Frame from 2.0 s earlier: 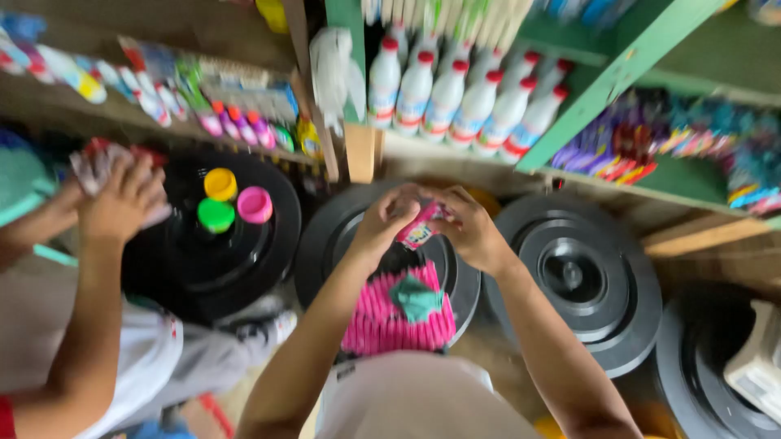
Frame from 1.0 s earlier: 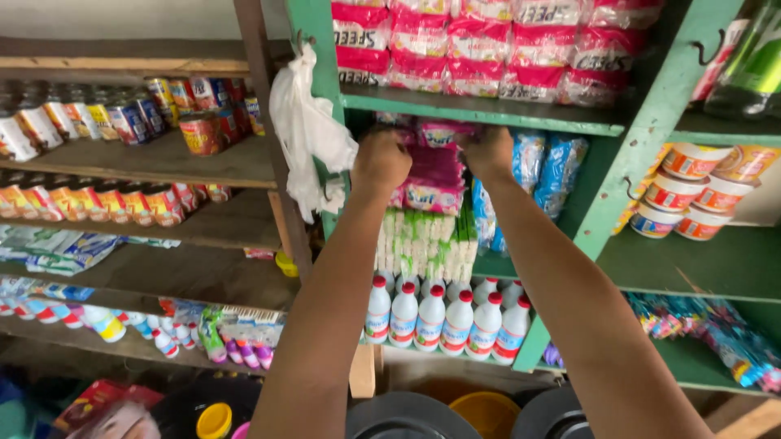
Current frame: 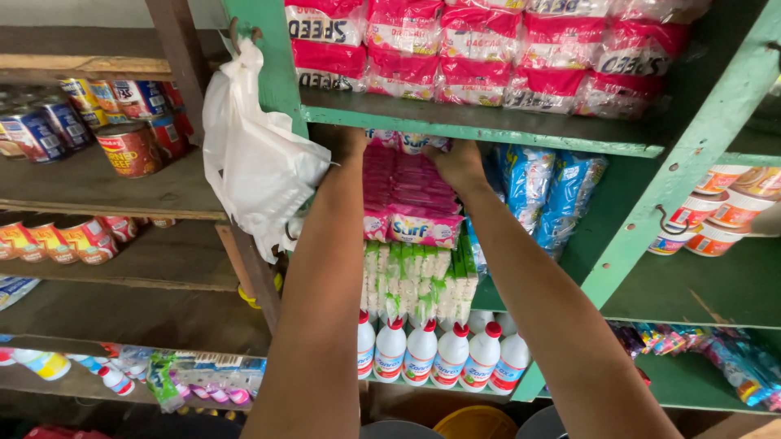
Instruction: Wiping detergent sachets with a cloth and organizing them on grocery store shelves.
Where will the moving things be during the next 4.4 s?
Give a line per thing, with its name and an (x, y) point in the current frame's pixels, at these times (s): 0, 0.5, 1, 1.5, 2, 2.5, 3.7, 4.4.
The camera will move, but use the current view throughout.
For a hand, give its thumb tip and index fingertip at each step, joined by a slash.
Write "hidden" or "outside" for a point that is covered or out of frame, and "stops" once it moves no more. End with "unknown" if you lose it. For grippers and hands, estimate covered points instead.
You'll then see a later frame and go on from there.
pink Surf detergent sachet: (421, 143) (415, 144) (414, 155) (414, 182) hidden hidden hidden hidden
left hand: (362, 122)/(347, 112) (377, 133)/(364, 116) (379, 153)/(373, 134) (337, 378)/(356, 373) outside outside outside outside
right hand: (424, 150)/(442, 121) (419, 154)/(436, 122) (405, 159)/(414, 138) (439, 404)/(442, 390) outside outside outside outside

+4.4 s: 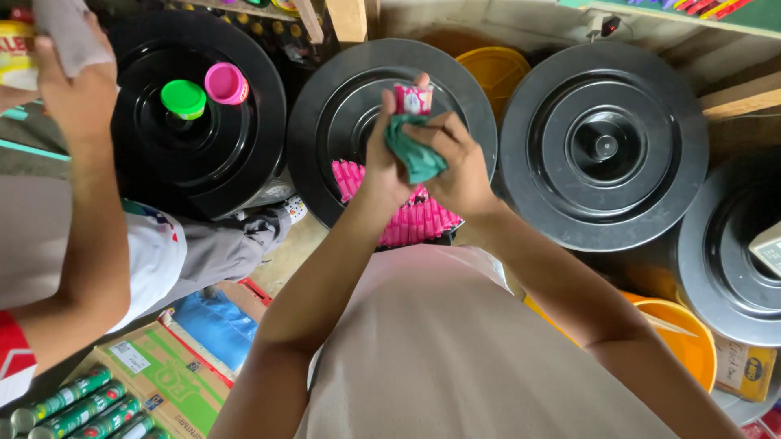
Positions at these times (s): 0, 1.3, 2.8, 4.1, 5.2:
green cloth: (415, 149) (419, 112) (409, 182) hidden hidden
pink Surf detergent sachet: (412, 107) (402, 141) (399, 157) outside outside
left hand: (373, 93)/(426, 75) (386, 103)/(428, 81) (400, 178)/(404, 111) outside outside
right hand: (416, 164)/(406, 130) (419, 130)/(414, 94) (404, 160)/(400, 132) unknown

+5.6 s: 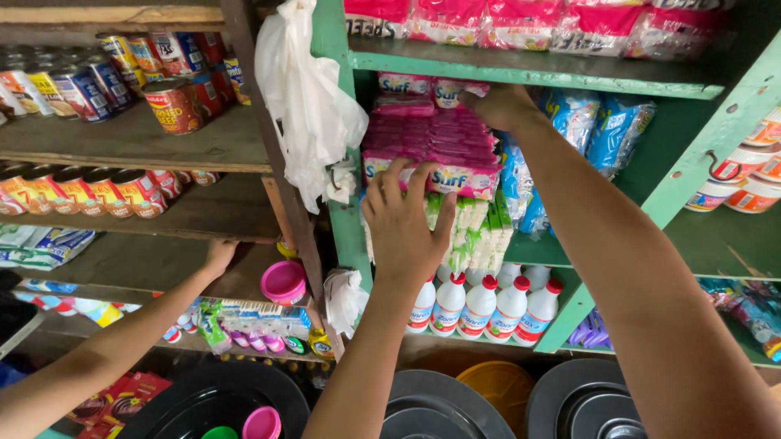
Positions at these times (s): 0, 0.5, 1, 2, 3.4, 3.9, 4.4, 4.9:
left hand: (450, 195)/(430, 162) (433, 129)/(430, 120) (425, 126)/(421, 109) (441, 122)/(427, 99) (444, 113)/(426, 89) (434, 87)/(445, 73) (413, 276)/(427, 265) outside
right hand: (460, 98)/(472, 74) (468, 98)/(475, 76) (466, 95)/(476, 77) (477, 82)/(469, 77) (473, 74)/(464, 66) (554, 220)/(565, 181) outside outside

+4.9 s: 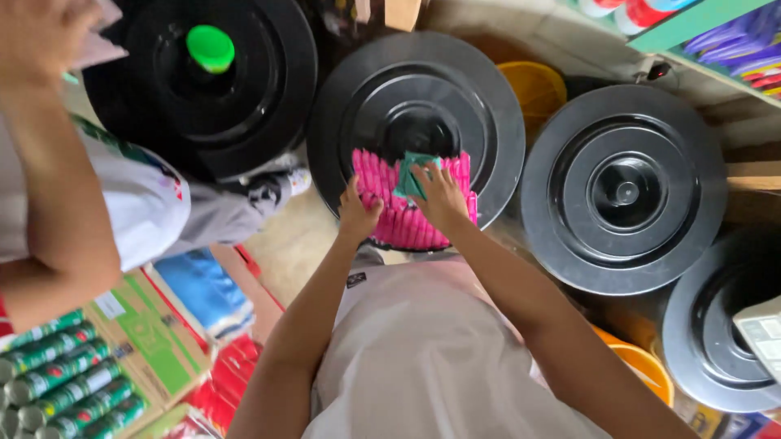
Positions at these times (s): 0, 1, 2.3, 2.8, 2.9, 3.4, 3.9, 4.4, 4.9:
green cloth: (415, 174) (457, 165) (448, 150) (456, 157) (440, 186) (439, 179) (386, 178) (428, 131) (449, 133)
pink Surf detergent sachet: hidden (331, 167) (421, 155) (424, 144) (434, 135) (411, 139) (404, 118) (398, 144) (395, 153)
left hand: (379, 201)/(355, 174) (321, 167)/(324, 160) (414, 127)/(442, 107) (415, 121)/(442, 109) (406, 123)/(449, 107) (394, 114)/(422, 88) (374, 99)/(420, 76) (388, 117)/(421, 121) (383, 121)/(415, 134)
right hand: (413, 200)/(413, 166) (471, 155)/(457, 151) (422, 147)/(443, 128) (432, 149)/(453, 130) (422, 178)/(439, 156) (420, 168)/(445, 156) (369, 180)/(390, 158) (412, 115)/(436, 102) (439, 108)/(444, 101)

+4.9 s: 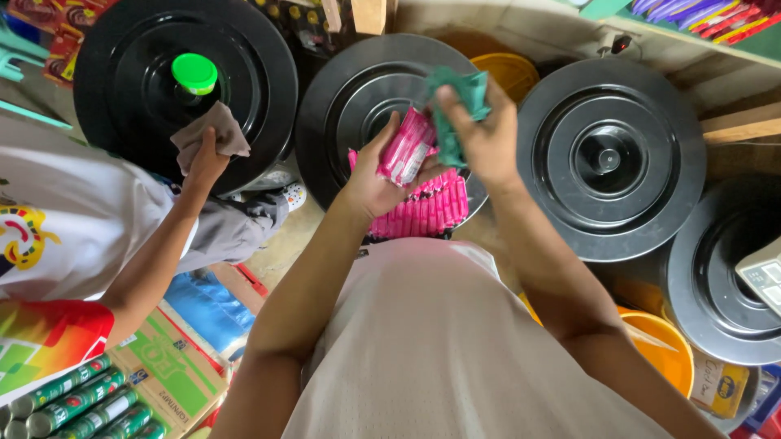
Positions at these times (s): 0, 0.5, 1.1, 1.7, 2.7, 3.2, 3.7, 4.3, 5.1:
green cloth: (456, 110) (428, 178) (448, 194) stops
pink Surf detergent sachet: (406, 146) (405, 154) (422, 153) (470, 110) hidden outside outside outside hidden
left hand: (392, 119)/(423, 126) (397, 152)/(407, 107) (433, 178)/(427, 105) (440, 119)/(437, 100) outside outside outside outside outside
right hand: (443, 94)/(446, 89) (429, 195)/(438, 174) (440, 161)/(438, 135) (478, 130)/(487, 97) unknown

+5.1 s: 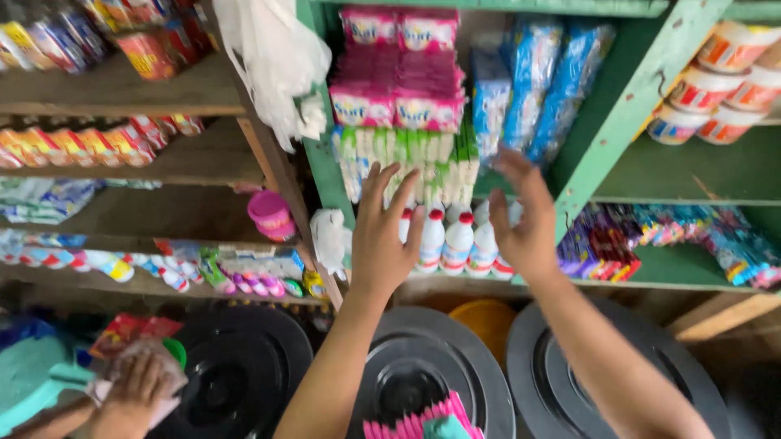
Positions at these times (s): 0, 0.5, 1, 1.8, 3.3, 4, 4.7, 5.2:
green cloth: (445, 429) (455, 398) (439, 408) (460, 388) (434, 342) (426, 360) (426, 368) (451, 356)
pink Surf detergent sachet: hidden hidden hidden outside (435, 369) (416, 351) (423, 333) (424, 345)
left hand: (419, 209)/(416, 170) (393, 416)/(362, 401) (385, 436)/(372, 435) outside (414, 339)/(434, 333) (402, 340)/(421, 328) (401, 331)/(418, 322) (413, 328)/(431, 311)
right hand: (497, 193)/(499, 160) outside/(439, 407) (450, 428)/(439, 400) (472, 378)/(463, 384) (423, 354)/(429, 337) (421, 374)/(423, 351) (421, 378)/(426, 358) (444, 360)/(452, 350)

